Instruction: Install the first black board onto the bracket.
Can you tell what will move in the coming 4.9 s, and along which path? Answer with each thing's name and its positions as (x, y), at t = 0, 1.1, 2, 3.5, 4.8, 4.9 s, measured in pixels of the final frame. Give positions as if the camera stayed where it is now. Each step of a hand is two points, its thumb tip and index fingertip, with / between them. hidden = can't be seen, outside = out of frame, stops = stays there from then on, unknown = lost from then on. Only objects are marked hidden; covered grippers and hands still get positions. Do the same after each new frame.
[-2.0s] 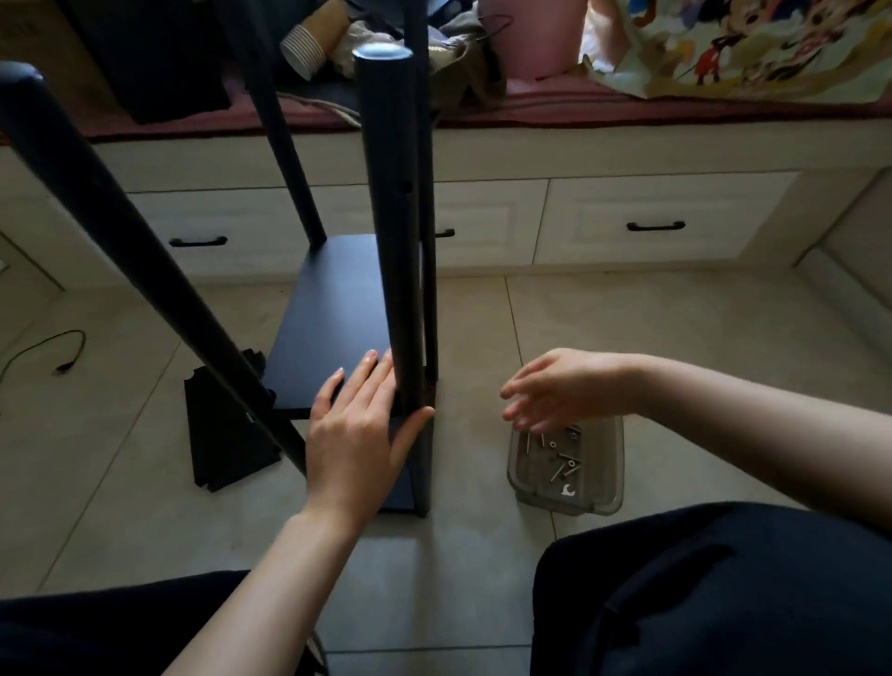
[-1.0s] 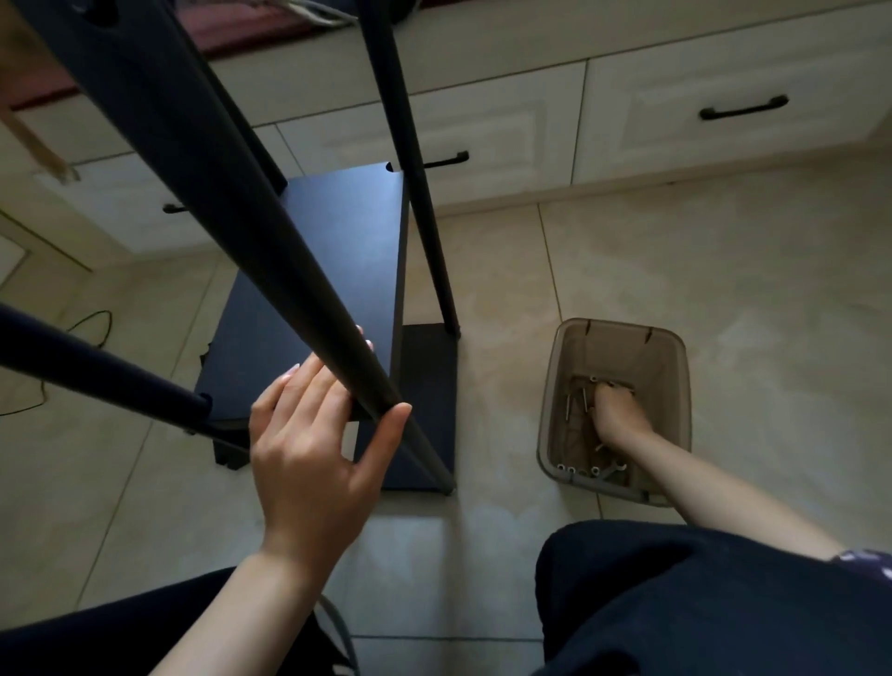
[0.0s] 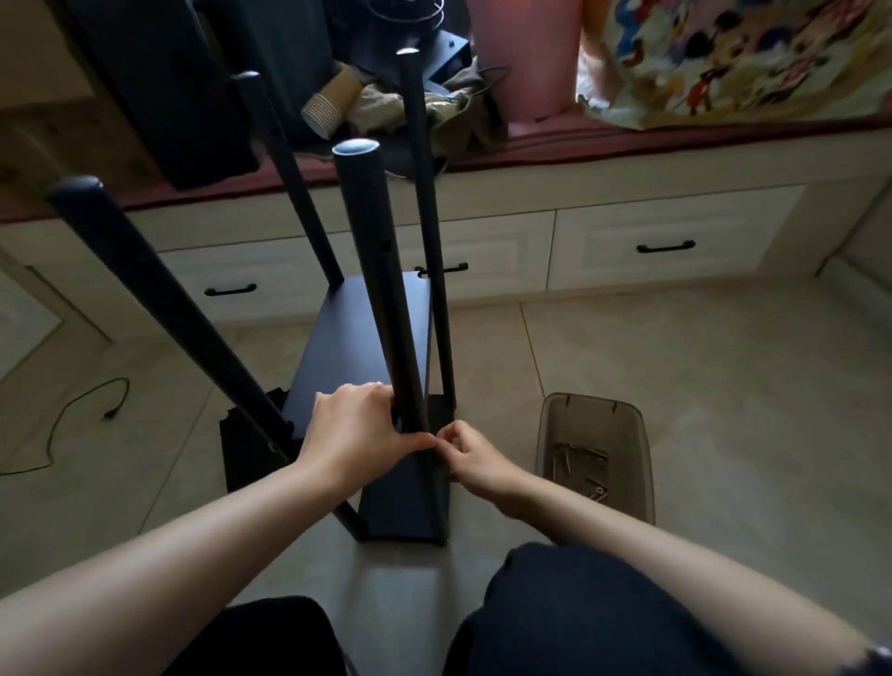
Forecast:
black four-post rack with shelves: (360, 348) (301, 368) (333, 421) (329, 429) stops
left hand: (440, 426)/(418, 403) (299, 418)/(290, 387) (332, 476)/(321, 450) (337, 500)/(335, 454) stops
right hand: (429, 435)/(430, 443) (364, 387)/(364, 393) (378, 432)/(382, 436) (378, 464)/(385, 465) (346, 490)/(343, 490) (347, 492)/(344, 491)

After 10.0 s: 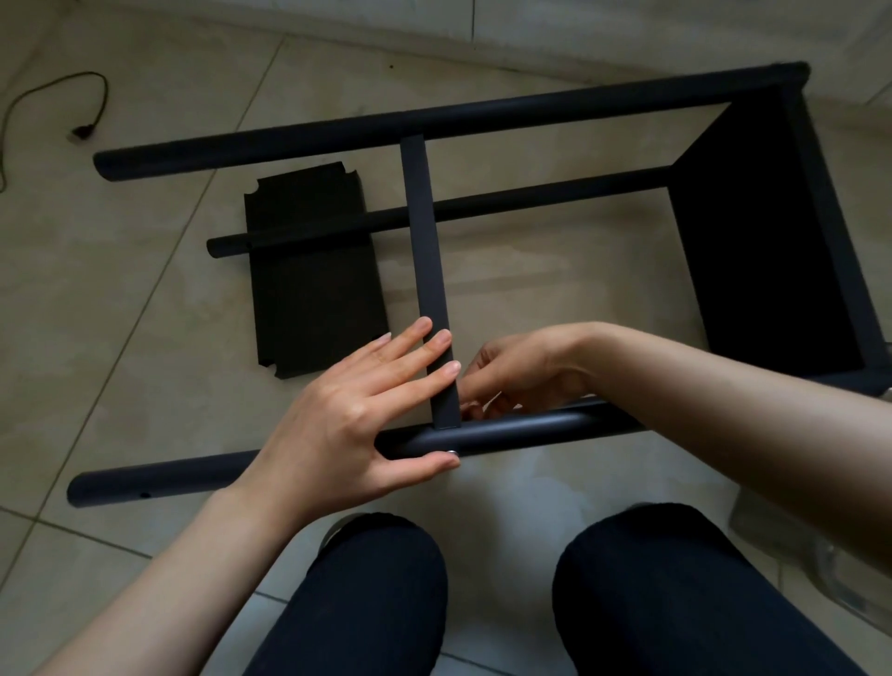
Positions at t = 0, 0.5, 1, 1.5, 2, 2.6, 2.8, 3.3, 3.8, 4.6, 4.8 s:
black four-post rack with shelves: (428, 272) (427, 273) (429, 272) (428, 272) (429, 272) (429, 273) (428, 274) (427, 281) (433, 281) (435, 273) (423, 206)
left hand: (455, 451)/(453, 356) (454, 450)/(452, 357) (455, 451)/(453, 357) (454, 449)/(452, 355) (455, 451)/(453, 356) (454, 450)/(452, 356) (455, 451)/(453, 357) (455, 460)/(457, 356) (349, 455)/(356, 456) (293, 372)/(264, 352) (229, 269)/(182, 230)
right hand: (441, 410)/(460, 420) (451, 410)/(456, 417) (440, 408)/(461, 422) (448, 409)/(454, 422) (441, 411)/(457, 424) (446, 413)/(453, 422) (443, 414)/(455, 423) (483, 421)/(457, 416) (494, 435)/(468, 403) (493, 389)/(477, 376) (497, 354)/(489, 312)

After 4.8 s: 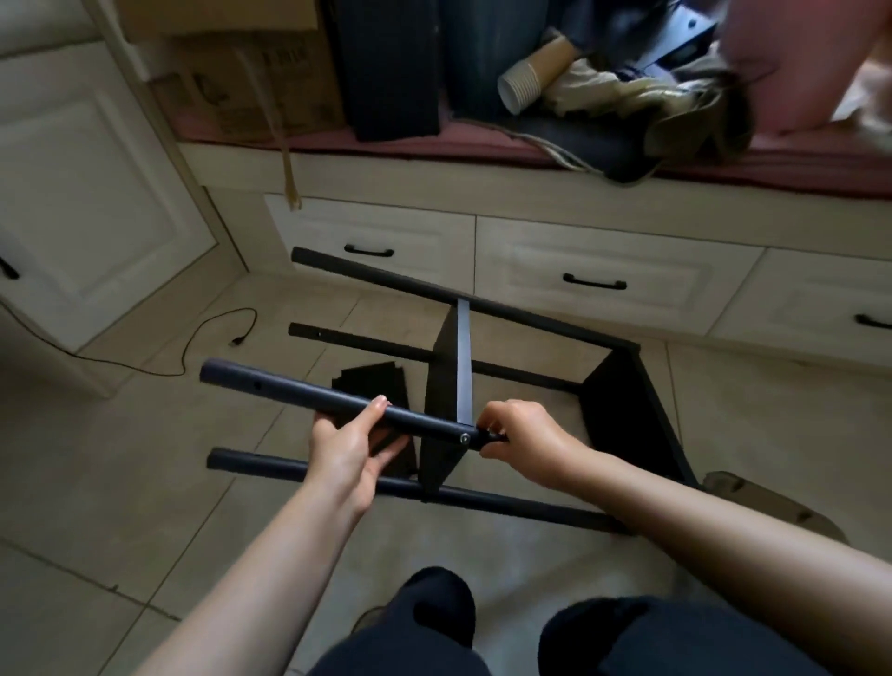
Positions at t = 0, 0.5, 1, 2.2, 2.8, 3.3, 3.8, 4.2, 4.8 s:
black four-post rack with shelves: (450, 386) (494, 326) (587, 379) (610, 357) (598, 382) (625, 380) (589, 369) (593, 368) (604, 370)
left hand: (381, 406)/(357, 393) (473, 282)/(445, 250) (527, 395)/(531, 357) (476, 317)/(489, 260) (435, 315)/(431, 303) (619, 478)/(645, 407) (628, 447)/(712, 385) (626, 441)/(699, 375) (744, 501)/(727, 382)
right hand: (480, 447)/(476, 429) (504, 426)/(512, 416) (592, 437)/(590, 441) (804, 344)/(815, 327) (799, 413)/(796, 363) (798, 397)/(809, 402) (807, 411)/(809, 410) (805, 413)/(815, 412) (792, 409)/(793, 379)

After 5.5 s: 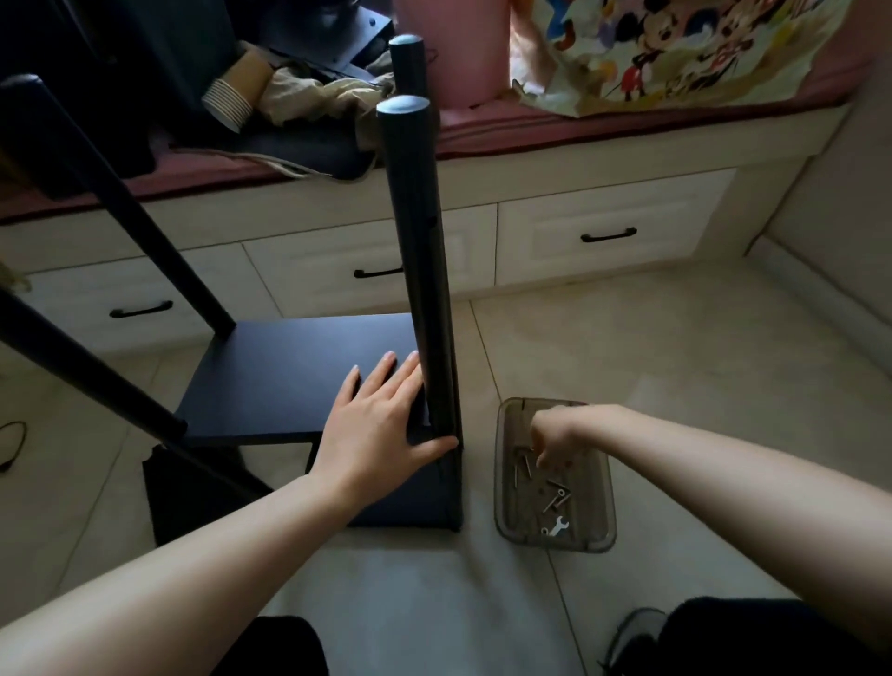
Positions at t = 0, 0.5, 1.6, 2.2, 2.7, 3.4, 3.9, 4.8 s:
long silver screw: hidden hidden (494, 445) (473, 464) (469, 443) (461, 443) stops
left hand: (456, 433)/(429, 353) (449, 437)/(423, 366) (451, 432)/(429, 353) (431, 440)/(423, 443) (411, 413)/(410, 415) (428, 420)/(436, 415) (427, 425)/(438, 424) (427, 419)/(441, 423)
right hand: (539, 467)/(552, 463) (531, 469)/(535, 465) (490, 433)/(502, 430) (487, 461)/(489, 478) (478, 467)/(475, 475) (465, 452)/(464, 463) (455, 448)/(453, 451) (455, 439)/(460, 451)

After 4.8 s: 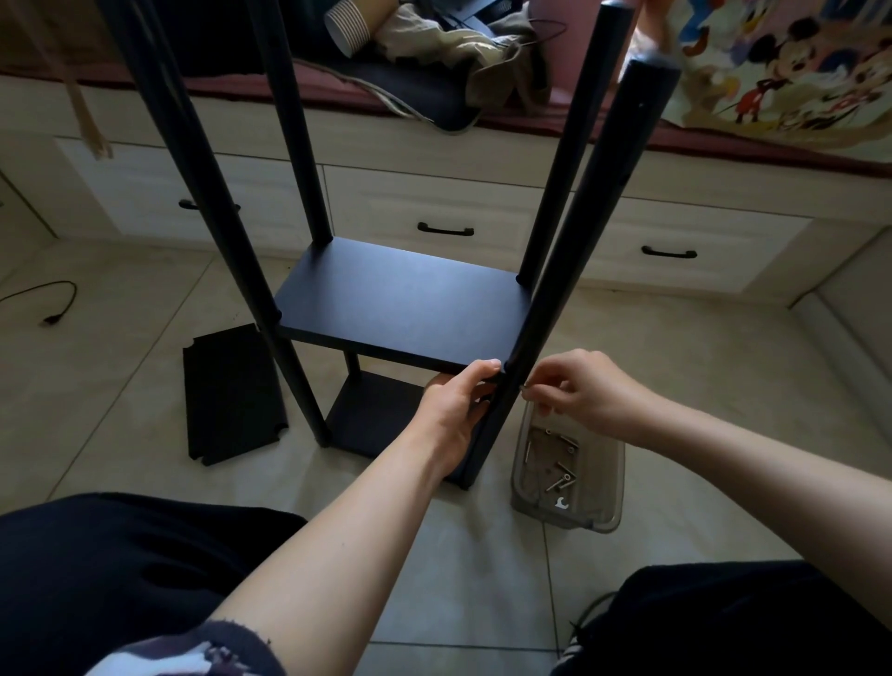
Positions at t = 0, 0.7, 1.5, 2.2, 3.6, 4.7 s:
left hand: (498, 364)/(509, 372) (494, 364)/(510, 375) (496, 364)/(511, 374) (499, 367)/(506, 372) (528, 388)/(512, 352) (525, 389)/(505, 353)
right hand: (521, 388)/(524, 399) (524, 384)/(520, 403) (517, 382)/(509, 374) (519, 378)/(520, 358) (516, 355)/(510, 369) (509, 354)/(508, 378)

